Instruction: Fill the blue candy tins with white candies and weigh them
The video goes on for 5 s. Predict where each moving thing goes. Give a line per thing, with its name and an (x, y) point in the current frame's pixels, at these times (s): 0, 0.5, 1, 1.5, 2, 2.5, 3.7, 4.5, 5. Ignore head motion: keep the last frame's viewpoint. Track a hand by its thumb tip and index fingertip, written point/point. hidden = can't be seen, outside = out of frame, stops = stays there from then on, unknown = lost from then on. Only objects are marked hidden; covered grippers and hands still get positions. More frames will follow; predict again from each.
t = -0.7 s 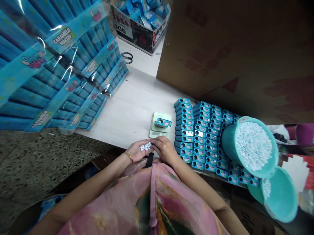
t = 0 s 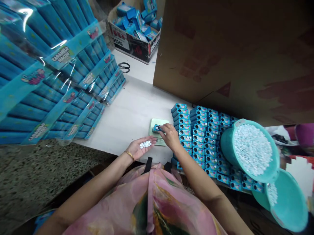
blue candy tin: (158, 129) (148, 90) stops
blue candy tin: (179, 107) (179, 107) (175, 107) (158, 120) (160, 128) (160, 128) (151, 129) (158, 129) (162, 130)
handful of white candies: (145, 144) (115, 154) (120, 155) (126, 156) (136, 158) (136, 164) (142, 134) (136, 140) (133, 143)
left hand: (147, 139)/(152, 136) (118, 148)/(120, 142) (122, 151)/(123, 145) (128, 151)/(131, 146) (138, 151)/(141, 149) (140, 157)/(143, 155) (144, 126)/(148, 125) unknown
right hand: (159, 132)/(159, 127) (150, 91)/(150, 88) (174, 107)/(176, 102) (158, 123)/(156, 116) (145, 157)/(142, 154) (142, 163)/(140, 162) (152, 137)/(144, 132) (165, 134)/(163, 126) (163, 133)/(167, 125)

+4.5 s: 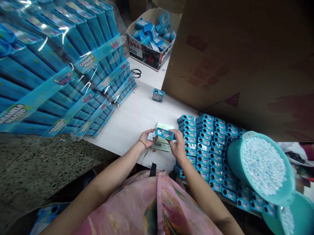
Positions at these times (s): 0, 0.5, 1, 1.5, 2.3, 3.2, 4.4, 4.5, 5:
blue candy tin: (164, 134) (168, 134) (156, 145) (151, 148) (174, 132) stops
handful of white candies: (142, 142) (138, 145) (147, 140) (146, 140) (131, 157) (130, 153) (141, 148) (142, 147) (140, 149)
right hand: (170, 139)/(169, 131) (169, 138)/(173, 130) (159, 145)/(157, 137) (151, 153)/(152, 138) (172, 138)/(180, 125) (145, 132)/(152, 123) (143, 153)/(140, 149) (148, 153)/(144, 149) (148, 151)/(145, 147)

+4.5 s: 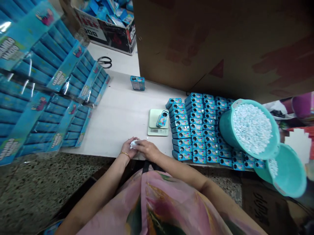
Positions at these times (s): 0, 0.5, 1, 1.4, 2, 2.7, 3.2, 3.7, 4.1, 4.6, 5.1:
blue candy tin: (162, 119) (162, 119) (161, 117) (149, 121) (146, 127) (159, 120) (159, 120) (160, 120) (146, 106) (137, 89) (137, 89)
blue candy tin: hidden hidden hidden hidden hidden (174, 101) (174, 101) (174, 101) (174, 101) (175, 99) (160, 110)
handful of white candies: (133, 144) (131, 147) (130, 131) (139, 126) (138, 126) (125, 137) (122, 140) (121, 141) (117, 140) (117, 140) (124, 143)
left hand: (135, 139)/(136, 139) (133, 141)/(133, 140) (133, 124)/(134, 126) (139, 119)/(140, 121) (138, 118)/(139, 120) (126, 131)/(127, 132) (123, 135)/(124, 133) (122, 134)/(124, 132) (117, 135)/(119, 132) (118, 135)/(120, 132) (125, 137)/(126, 134)
right hand: (140, 149)/(135, 146) (139, 146)/(135, 143) (159, 122)/(166, 116) (157, 129)/(155, 118) (153, 134)/(149, 123) (171, 123)/(175, 111) (190, 116)/(188, 111) (161, 121)/(166, 109) (148, 108)/(146, 101) (161, 94)/(161, 88) (156, 112)/(159, 107)

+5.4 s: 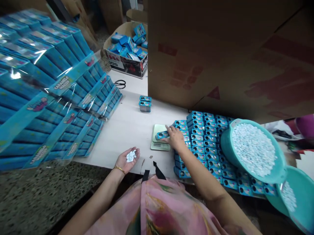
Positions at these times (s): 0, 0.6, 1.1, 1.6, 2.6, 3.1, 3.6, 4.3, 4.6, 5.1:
blue candy tin: (163, 135) (164, 135) (166, 132) (166, 132) (152, 135) (158, 133) (160, 134) (165, 133) stops
handful of white candies: (130, 156) (130, 157) (156, 140) (252, 132) (174, 139) (147, 141) (148, 140) (139, 141) (124, 146) (122, 151)
left hand: (132, 150)/(134, 148) (130, 151)/(133, 149) (158, 133)/(161, 132) (257, 118)/(257, 125) unknown
right hand: (164, 138)/(166, 127) (171, 138)/(169, 128) (176, 144)/(177, 133) (194, 157)/(191, 149) (143, 150)/(138, 147) (154, 142)/(149, 139) (158, 142)/(152, 138) (166, 138)/(171, 129) (188, 153)/(186, 148) (156, 167)/(153, 166)

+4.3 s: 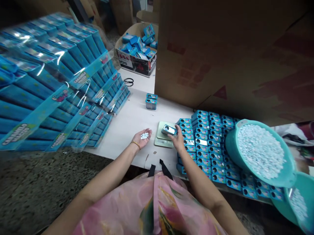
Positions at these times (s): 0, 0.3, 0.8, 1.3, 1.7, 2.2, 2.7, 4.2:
blue candy tin: (169, 130) (169, 130) (169, 130) (169, 130) (169, 130) (169, 130) (156, 132) (168, 130)
handful of white candies: (144, 136) (130, 139) (128, 145) (122, 147) (119, 151) (138, 141) (146, 138) (141, 144)
left hand: (145, 131)/(147, 129) (131, 134)/(132, 133) (130, 140)/(130, 139) (122, 142)/(124, 139) (120, 146)/(120, 142) (139, 135)/(140, 135) (147, 131)/(150, 130) (141, 140)/(143, 138)
right hand: (170, 134)/(176, 126) (192, 149)/(190, 144) (159, 161)/(157, 160) (151, 116)/(154, 114) (150, 111)/(150, 111) (171, 134)/(176, 125) (156, 139)/(149, 135) (177, 134)/(182, 124)

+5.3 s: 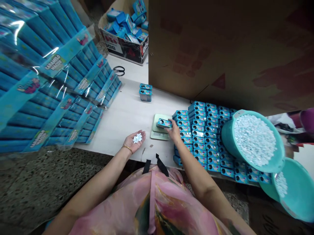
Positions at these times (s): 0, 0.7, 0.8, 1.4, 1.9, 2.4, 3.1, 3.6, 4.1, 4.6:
blue candy tin: (164, 123) (153, 130) (153, 129) (162, 123) (163, 122) (163, 122) (163, 122) (163, 122) (147, 108) (142, 97)
handful of white candies: (137, 138) (144, 132) (143, 131) (135, 134) (136, 153) (136, 158) (137, 152) (129, 152) (120, 152) (118, 152)
left hand: (138, 133)/(140, 130) (144, 126)/(146, 124) (145, 126)/(147, 124) (135, 129)/(137, 127) (141, 145)/(143, 144) (140, 151)/(140, 150) (139, 147)/(142, 145) (130, 147)/(132, 144) (121, 147)/(122, 143) (119, 148)/(121, 143)
right hand: (167, 127)/(169, 120) (158, 134)/(153, 125) (158, 134)/(153, 126) (165, 124)/(165, 119) (142, 154)/(140, 150) (141, 157)/(140, 157) (164, 122)/(161, 120) (174, 128)/(176, 120) (151, 112)/(150, 105) (172, 109)/(173, 105)

